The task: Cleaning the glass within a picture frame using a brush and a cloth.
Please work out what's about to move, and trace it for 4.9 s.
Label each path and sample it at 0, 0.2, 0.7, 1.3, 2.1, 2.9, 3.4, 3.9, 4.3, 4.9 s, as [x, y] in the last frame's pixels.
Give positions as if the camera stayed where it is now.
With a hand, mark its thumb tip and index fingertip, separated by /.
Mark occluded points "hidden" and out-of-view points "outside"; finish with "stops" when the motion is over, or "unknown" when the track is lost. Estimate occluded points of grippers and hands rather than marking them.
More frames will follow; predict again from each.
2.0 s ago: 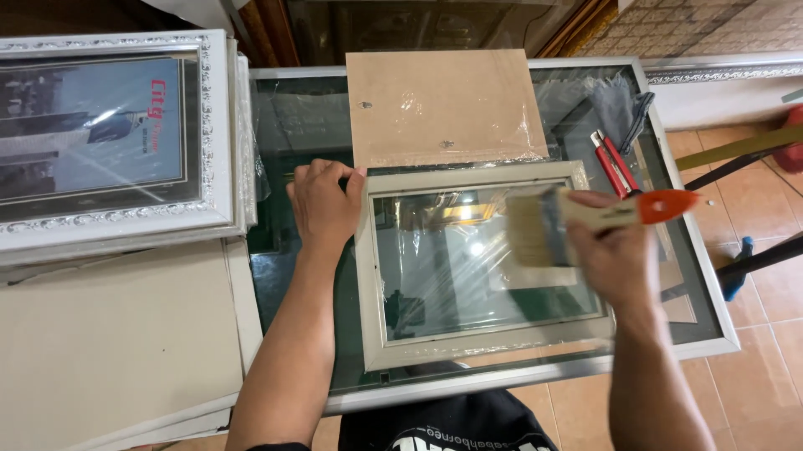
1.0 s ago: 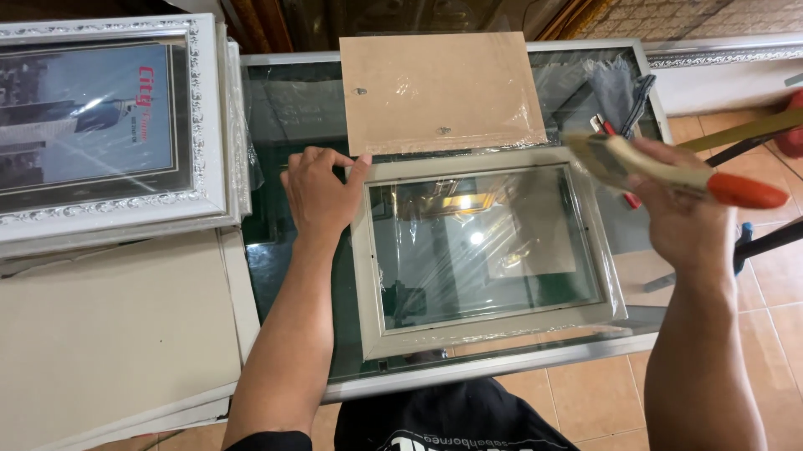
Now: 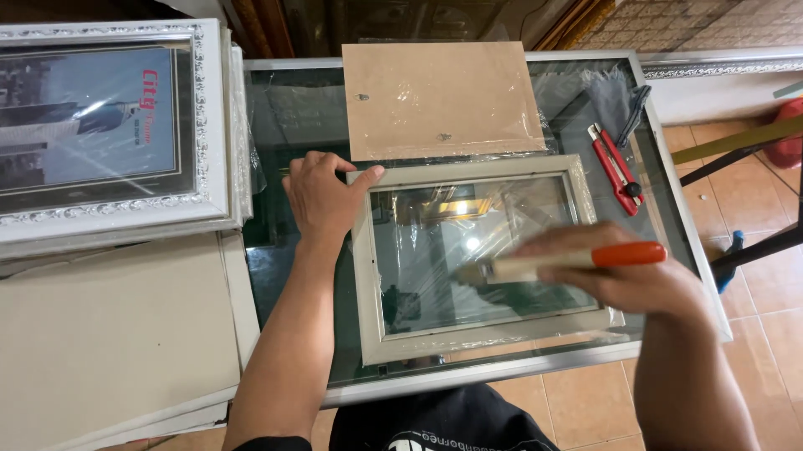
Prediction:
wide paintbrush with orange-tipped handle: [546, 264] [497, 231] [458, 253] [439, 339] [648, 255] [611, 194] [629, 174] [611, 215] [600, 292] [596, 202]
left hand: [379, 172]/[351, 179] [377, 172]/[351, 179] [379, 171]/[353, 178] [358, 162]/[346, 184] [365, 164]/[354, 176] [365, 163]/[353, 181] [359, 162]/[349, 181] [374, 166]/[352, 181] [359, 164]/[351, 183] [356, 159]/[349, 178]
right hand: [542, 279]/[523, 268] [492, 247]/[473, 228] [463, 270]/[436, 259] [458, 360]/[412, 357] [626, 249]/[617, 230] [593, 193]/[586, 165] [621, 172]/[616, 150] [594, 222]/[588, 195] [570, 309]/[562, 254] [598, 214]/[589, 189]

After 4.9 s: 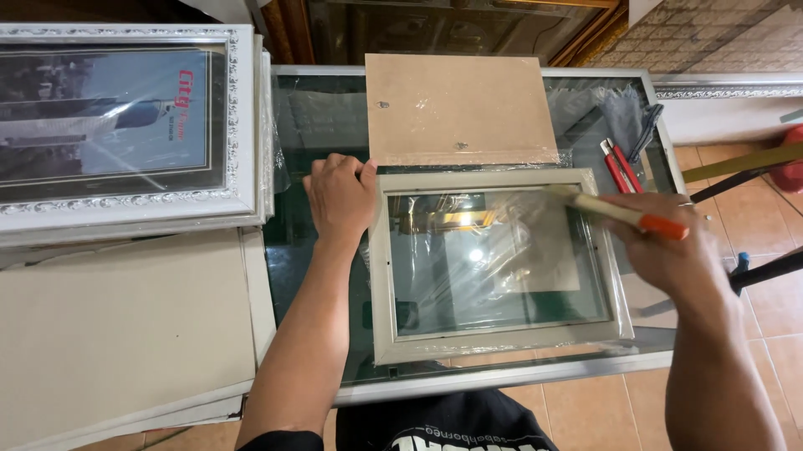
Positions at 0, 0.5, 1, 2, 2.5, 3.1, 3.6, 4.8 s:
wide paintbrush with orange-tipped handle: [609, 210] [452, 208] [629, 300] [672, 290] stops
grey cloth: [630, 118] [630, 118] [630, 118] [630, 118] [610, 112] [484, 228] [497, 217] [582, 189]
left hand: [372, 162]/[365, 181] [376, 164]/[364, 182] [374, 166]/[364, 184] [375, 164]/[362, 181] [373, 153]/[360, 154] [470, 229]/[471, 220] [497, 245]/[488, 206] [367, 170]/[359, 178]
right hand: [608, 225]/[600, 200] [433, 211]/[437, 181] [616, 302]/[606, 271] [654, 169]/[674, 147] [620, 119]/[621, 107] [480, 250]/[476, 205] [505, 221]/[506, 194] [594, 187]/[593, 176]

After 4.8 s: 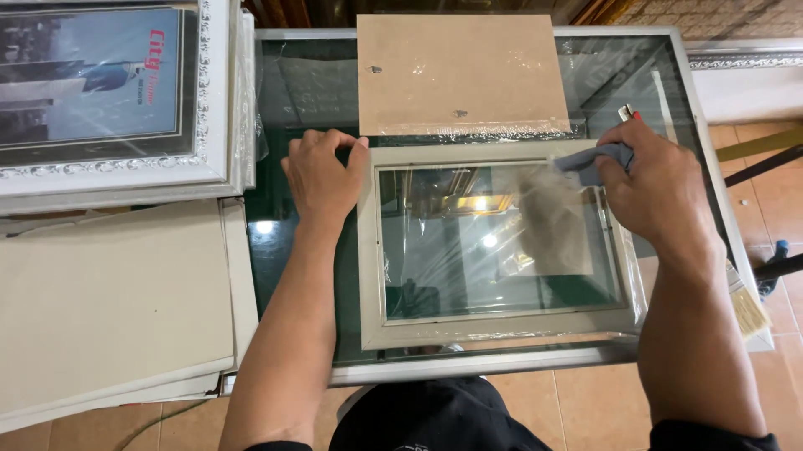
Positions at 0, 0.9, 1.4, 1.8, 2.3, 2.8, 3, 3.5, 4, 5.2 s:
grey cloth: [592, 162] [586, 181] [430, 186] [563, 182] [465, 189] [411, 210] [416, 211] [464, 210] [588, 205] [389, 186]
left hand: [362, 144]/[354, 153] [376, 149]/[359, 154] stops
right hand: [608, 162]/[608, 150] [582, 188]/[598, 181] [443, 196]/[437, 186] [561, 187]/[578, 183] [481, 200]/[481, 181] [423, 222]/[424, 210] [428, 221]/[428, 215] [473, 220]/[480, 207] [584, 214]/[600, 205] [404, 193]/[400, 180]

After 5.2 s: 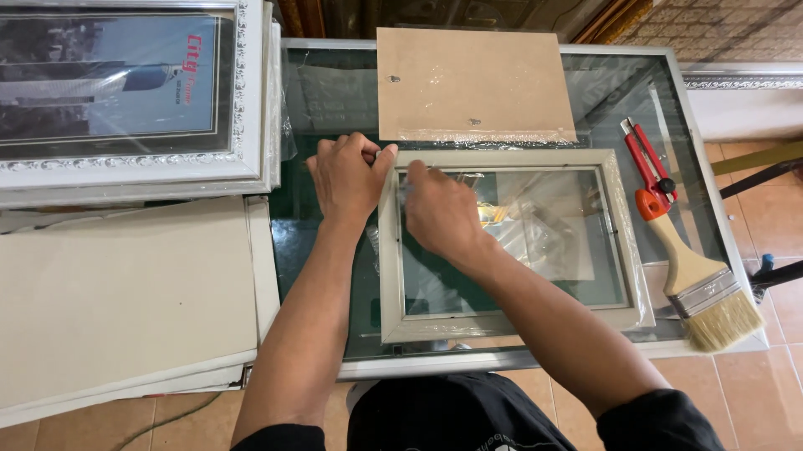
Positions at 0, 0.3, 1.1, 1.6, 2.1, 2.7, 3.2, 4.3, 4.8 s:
grey cloth: [406, 188] [548, 178] [411, 211] [576, 272] [431, 258] [413, 240] [514, 205] [484, 178] [589, 173]
right hand: [420, 195]/[417, 183] [549, 185]/[555, 179] [415, 211]/[412, 202] [573, 273]/[573, 272] [435, 265]/[437, 256] [416, 249]/[413, 238] [518, 214]/[526, 208] [497, 182]/[502, 173] [590, 179]/[592, 168]

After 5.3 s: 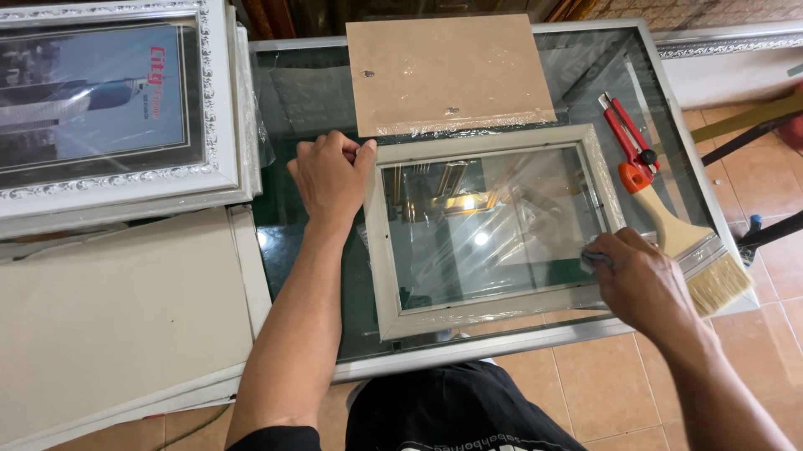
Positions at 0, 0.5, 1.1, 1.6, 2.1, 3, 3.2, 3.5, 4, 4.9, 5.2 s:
grey cloth: [593, 261] [464, 264] [399, 248] [482, 208] [579, 179] [415, 284] [397, 189] [476, 163] [573, 165] [406, 271] [593, 233]
right hand: [601, 262]/[590, 251] [465, 273]/[461, 259] [406, 250]/[402, 243] [496, 218]/[500, 205] [584, 187]/[599, 182] [421, 288]/[428, 292] [403, 195]/[400, 182] [482, 170]/[491, 157] [584, 176]/[586, 160] [413, 273]/[407, 267] [584, 240]/[592, 231]

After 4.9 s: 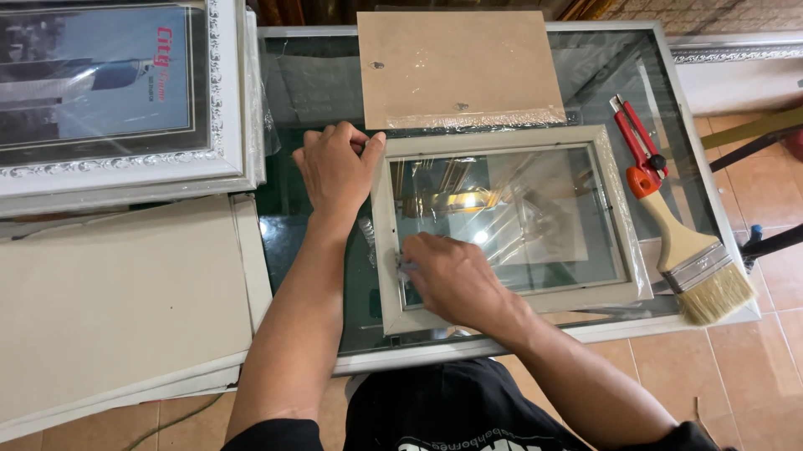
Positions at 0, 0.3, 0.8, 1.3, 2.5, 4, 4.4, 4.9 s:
grey cloth: [408, 267] [599, 235] [433, 233] [455, 201] [551, 181] [390, 168] [393, 171] [426, 277]
right hand: [414, 269]/[409, 262] [589, 242]/[598, 233] [435, 242]/[435, 229] [457, 214]/[465, 199] [547, 191]/[559, 182] [395, 163]/[405, 166] [404, 160]/[406, 165] [444, 284]/[425, 277]

